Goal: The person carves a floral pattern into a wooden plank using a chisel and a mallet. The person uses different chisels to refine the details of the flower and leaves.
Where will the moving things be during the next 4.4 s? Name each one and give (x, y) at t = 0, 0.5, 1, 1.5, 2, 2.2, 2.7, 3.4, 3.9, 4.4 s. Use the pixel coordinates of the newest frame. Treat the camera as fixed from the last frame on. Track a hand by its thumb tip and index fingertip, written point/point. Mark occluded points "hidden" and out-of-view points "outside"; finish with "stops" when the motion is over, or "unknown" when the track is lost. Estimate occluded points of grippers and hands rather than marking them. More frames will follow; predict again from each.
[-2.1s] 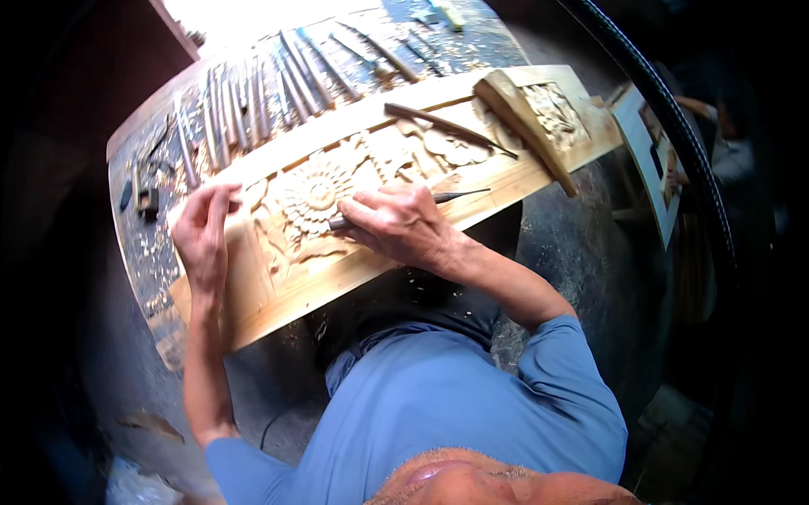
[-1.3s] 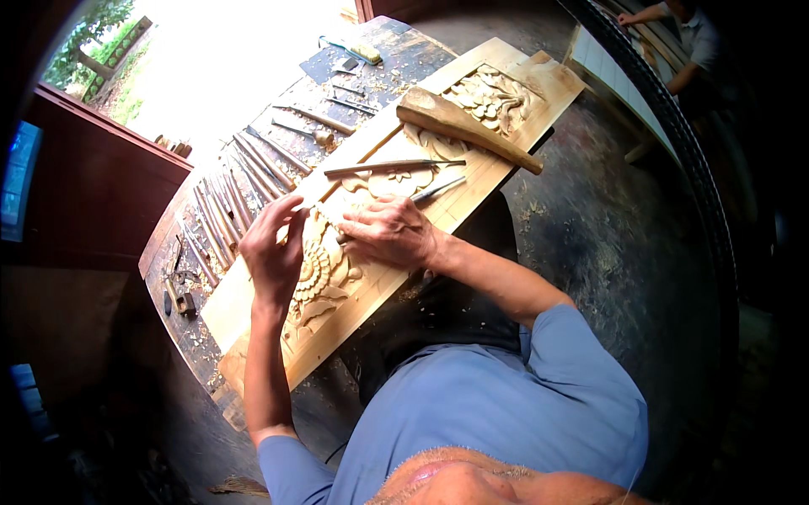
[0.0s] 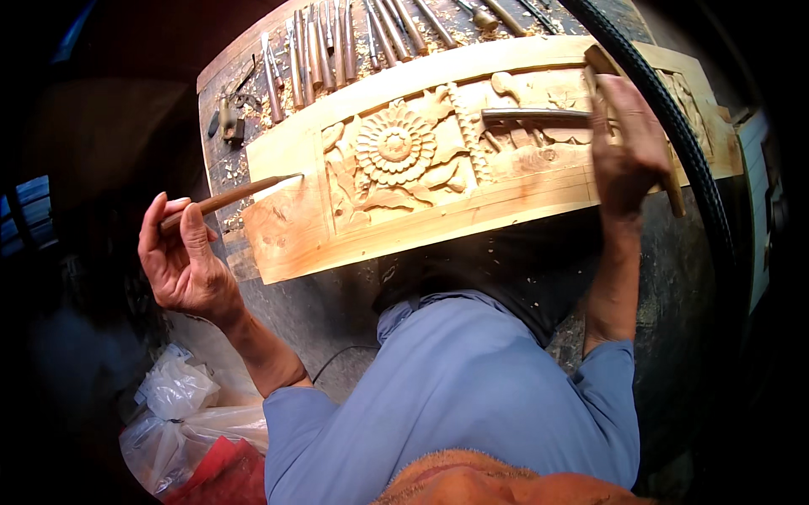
long chisel with reddish-brown wooden handle: (227, 198) (220, 184) (242, 197) (253, 201) (256, 196) (256, 196) (259, 169) (274, 155) (258, 193) (249, 211)
wooden mallet: (632, 114) (635, 93) (690, 94) (603, 184) (557, 177) (557, 176) (482, 132) (165, 111) (317, 56) (539, 162)
left hand: (189, 207)/(156, 195) (274, 170)/(262, 159) (316, 179)/(297, 166) (329, 188)/(311, 176) (331, 186)/(312, 176) (332, 185)/(314, 176) (348, 177)/(335, 167) (349, 177)/(336, 166) (336, 171)/(327, 167) (312, 187)/(295, 179)
right hand: (595, 97)/(605, 77) (635, 99)/(653, 82) (698, 111)/(699, 85) (618, 195)/(575, 147) (523, 190)/(537, 172) (521, 190)/(535, 172) (463, 155)/(481, 81) (268, 95)/(212, 34) (349, 97)/outside (510, 174)/(518, 156)

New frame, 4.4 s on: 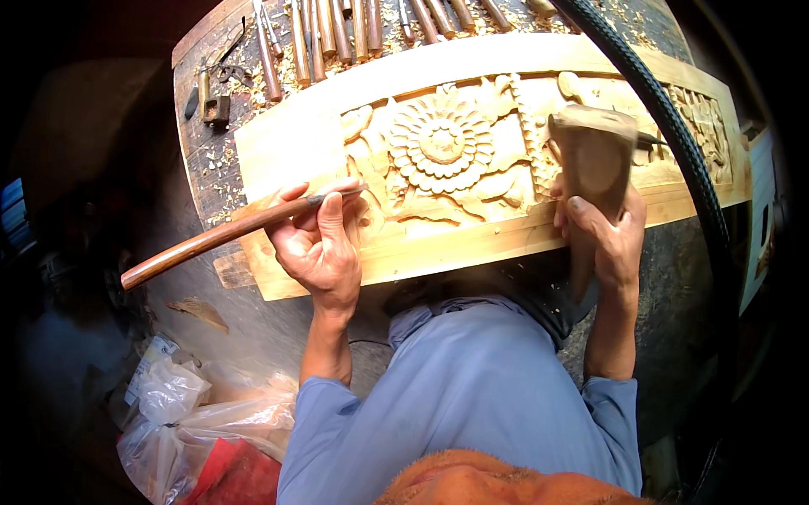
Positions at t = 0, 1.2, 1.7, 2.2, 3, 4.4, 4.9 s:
long chisel with reddish-brown wooden handle: (240, 229) (265, 197) (278, 175) (236, 202) (259, 246) (265, 194) (268, 186)
wooden mallet: (592, 183) (511, 156) (86, 128) (567, 125) (602, 202) (71, 180) (162, 338)
left hand: (323, 198)/(298, 185) (370, 197)/(357, 182) (368, 189)/(354, 176) (313, 171)/(304, 165) (358, 207)/(332, 193) (360, 184)/(351, 173) (357, 175)/(341, 162)
right hand: (569, 198)/(572, 174) (498, 158)/(504, 82) (418, 52)/outside (535, 148)/(564, 53) (575, 222)/(579, 190) (265, 82)/(139, 36) (206, 223)/(103, 276)

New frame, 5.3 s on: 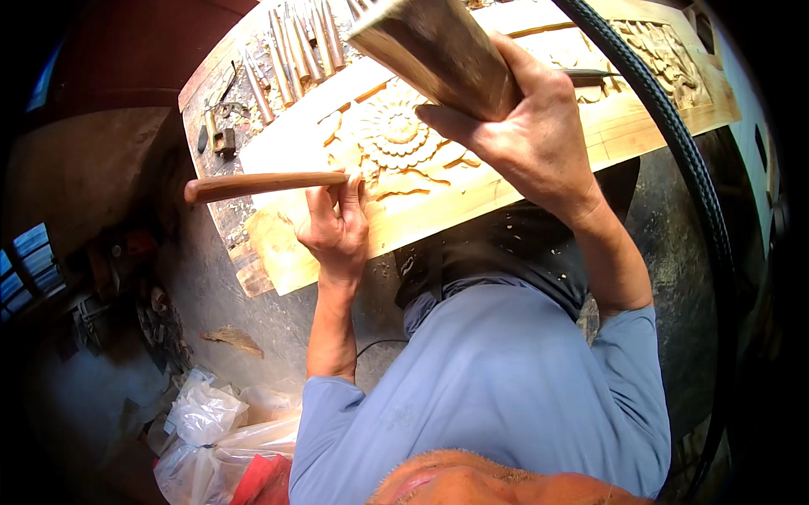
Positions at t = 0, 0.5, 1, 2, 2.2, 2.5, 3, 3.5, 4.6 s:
long chisel with reddish-brown wooden handle: (268, 182) (242, 188) (246, 187) (266, 166) (244, 170) (224, 206) (241, 212) (240, 209) (244, 205)
wooden mallet: (461, 63) (454, 122) (441, 126) (156, 115) (284, 64) (628, 72) (660, 103) (654, 101) (671, 81)
left hand: (352, 175)/(338, 171) (329, 168)/(319, 160) (337, 173)/(327, 162) (347, 169)/(339, 161) (326, 162)/(319, 156) (289, 187)/(278, 181) (293, 199)/(285, 196) (294, 196)/(288, 192) (298, 194)/(291, 190)
right hand: (428, 115)/(443, 47) (440, 159)/(445, 111) (433, 163)/(441, 110) (384, 55)/outside (455, 53)/outside (622, 72)/(635, 30) (647, 102)/(667, 75) (642, 100)/(661, 71) (644, 67)/(675, 59)

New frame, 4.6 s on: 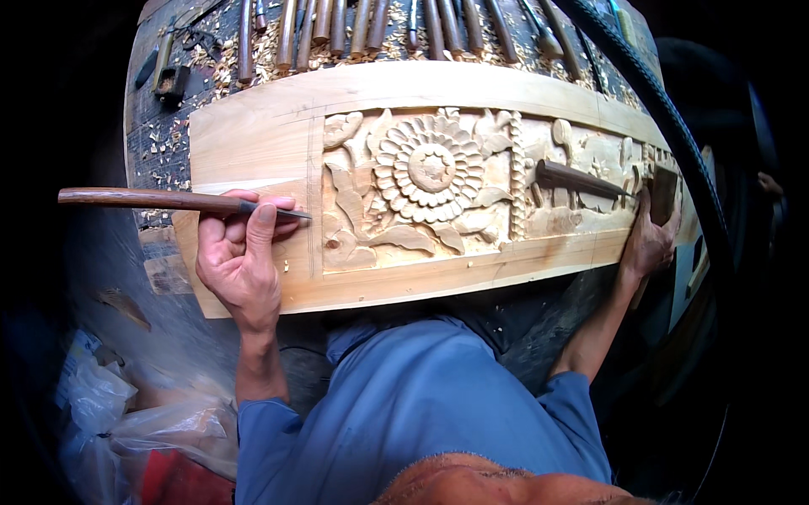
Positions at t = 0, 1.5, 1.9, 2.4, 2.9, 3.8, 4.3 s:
long chisel with reddish-brown wooden handle: (183, 201) (94, 75) (94, 84) (99, 81) (135, 181) (151, 192) (153, 186)
wooden mallet: (660, 208) (643, 197) (642, 199) stops
left hand: (263, 205)/(252, 192) (158, 57)/(147, 65) (138, 69)/(128, 79) (142, 74)/(133, 81) (192, 149)/(185, 157) (206, 169)/(197, 181) (205, 164)/(195, 180)
right hand: (645, 188)/(673, 193) (633, 181)/(665, 186) (634, 183)/(665, 185) (628, 180)/(662, 184) (619, 182)/(660, 185) (633, 193)/(659, 188) (630, 191)/(658, 186)

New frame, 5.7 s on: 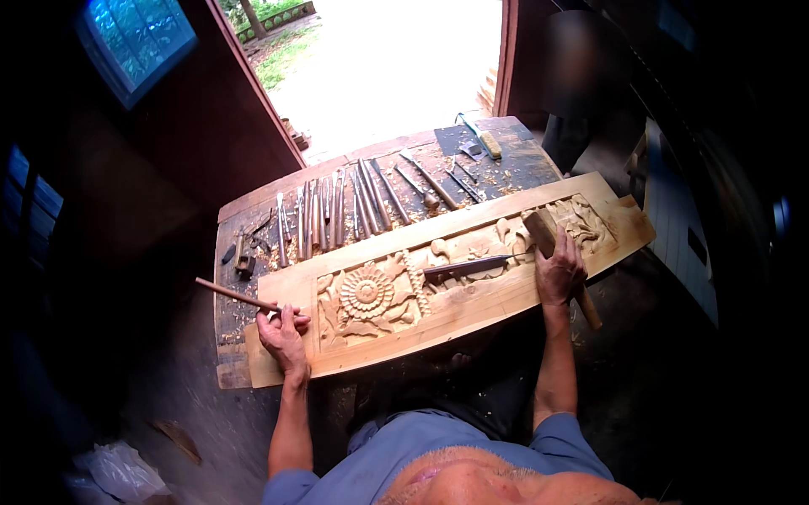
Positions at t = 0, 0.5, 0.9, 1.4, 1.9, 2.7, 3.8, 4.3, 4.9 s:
long chisel with reddish-brown wooden handle: (247, 299) (257, 296) (270, 276) (267, 287) (273, 286) (304, 276) (331, 288) (248, 254) (249, 263)
wooden mallet: (554, 252) (562, 251) (565, 252) (578, 251) (579, 250) (578, 239) (339, 234) (567, 226) (563, 219)
left hand: (286, 306)/(276, 302) (296, 309)/(289, 300) (312, 303)/(305, 294) (322, 313)/(317, 301) (328, 316)/(324, 306) (336, 314)/(331, 303) (340, 319)/(336, 312) (287, 275)/(282, 269) (292, 277)/(285, 274)
right hand: (541, 249)/(560, 226) (551, 251)/(565, 223) (553, 248)/(566, 224) (563, 251)/(574, 227) (562, 250)/(577, 228) (563, 239)/(578, 218) (362, 228)/(306, 206) (558, 229)/(553, 196) (564, 229)/(554, 194)

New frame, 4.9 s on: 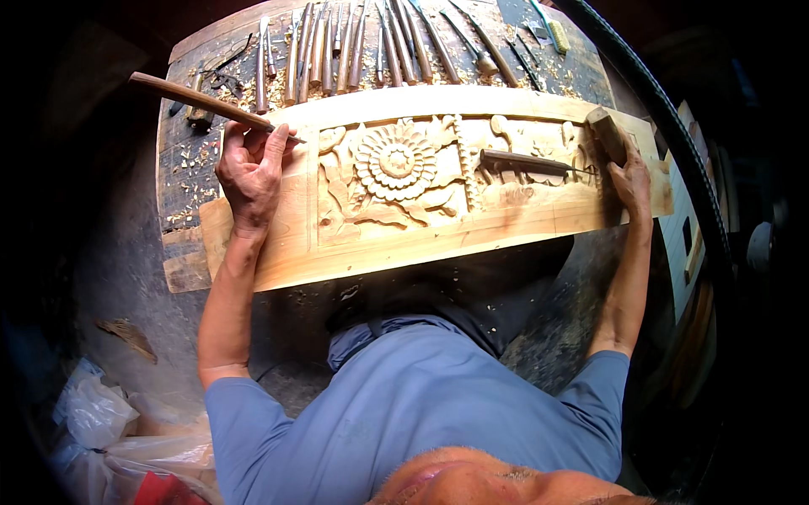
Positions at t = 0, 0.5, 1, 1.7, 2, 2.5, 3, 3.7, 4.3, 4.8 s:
long chisel with reddish-brown wooden handle: (215, 106) (213, 97) (276, 39) (279, 53) (279, 53) (279, 53) (279, 53) hidden hidden hidden
left hand: (280, 127)/(269, 123) (262, 128)/(250, 107) (252, 89)/(256, 78) (274, 71)/(270, 74) (221, 78)/(218, 80) (215, 97)/(209, 99) (368, 81)/(360, 77) (307, 43)/(304, 55) (166, 91)/(162, 97) (195, 73)/(195, 77)
right hand: (614, 162)/(617, 124) (601, 148)/(607, 135) (545, 174)/(536, 161) (545, 167)/(536, 149) (516, 189)/(515, 176) (512, 189)/(515, 180) (513, 188)/(516, 181) (514, 187)/(517, 181) (519, 189)/(521, 182) (517, 187)/(523, 172)

